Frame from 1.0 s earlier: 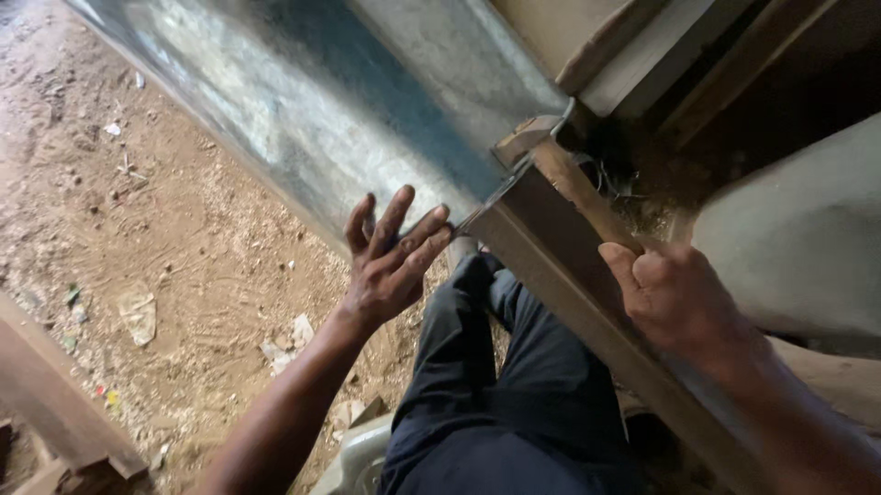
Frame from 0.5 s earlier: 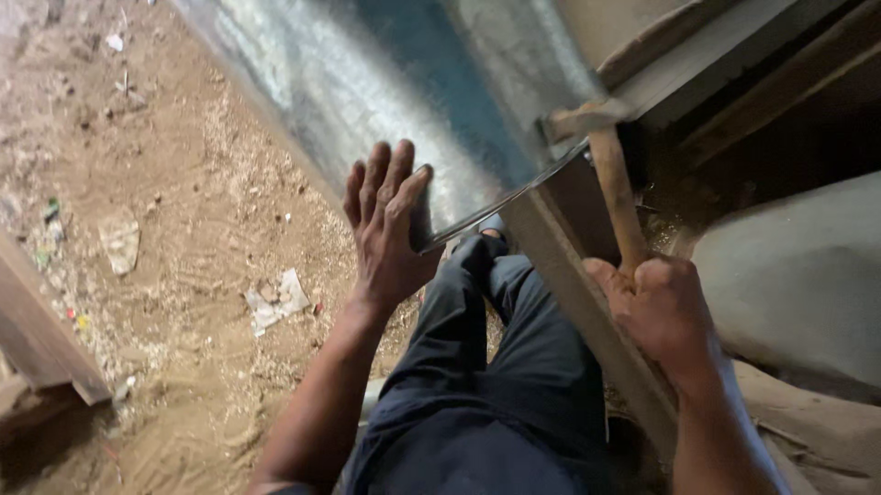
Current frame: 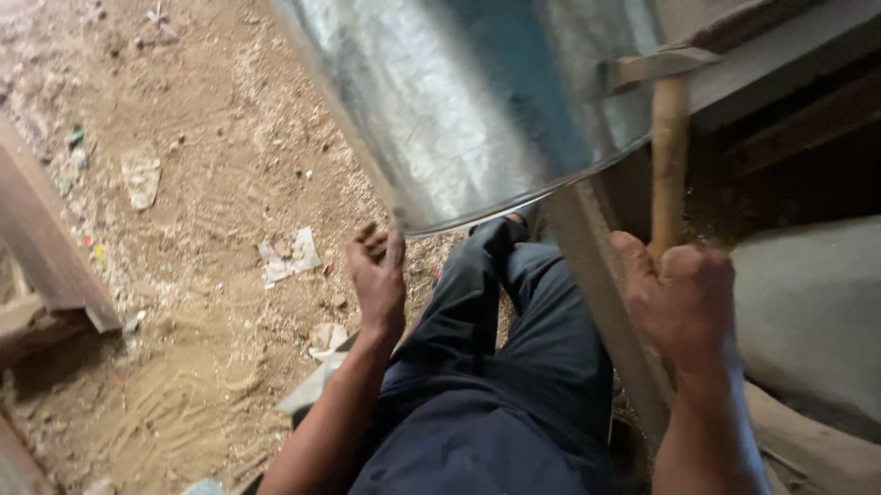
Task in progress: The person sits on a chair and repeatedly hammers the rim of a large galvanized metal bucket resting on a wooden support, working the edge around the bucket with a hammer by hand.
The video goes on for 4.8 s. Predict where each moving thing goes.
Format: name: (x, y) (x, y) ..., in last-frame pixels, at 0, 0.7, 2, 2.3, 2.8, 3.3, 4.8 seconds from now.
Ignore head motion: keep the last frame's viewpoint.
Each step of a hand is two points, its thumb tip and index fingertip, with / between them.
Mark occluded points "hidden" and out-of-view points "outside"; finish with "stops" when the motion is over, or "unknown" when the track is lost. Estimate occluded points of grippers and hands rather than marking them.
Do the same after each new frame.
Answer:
large galvanized metal bucket: (468, 96) (488, 112) (499, 154) (494, 143) (479, 111) (475, 75) outside
wooden-handled hammer: (669, 151) (684, 201) (674, 361) (595, 370) (615, 346) (650, 412) (575, 322)
left hand: (397, 231)/(379, 223) (527, 261)/(515, 253) (493, 286)/(477, 285) (495, 286)/(477, 284) (494, 287)/(486, 280) (512, 287)/(537, 281) (557, 218)/(604, 204)
right hand: (619, 231)/(654, 277) (635, 279)/(653, 303) (644, 423)/(645, 407) (622, 440)/(622, 439) (621, 413)/(626, 431) (650, 414)/(591, 434) (563, 337)/(529, 365)

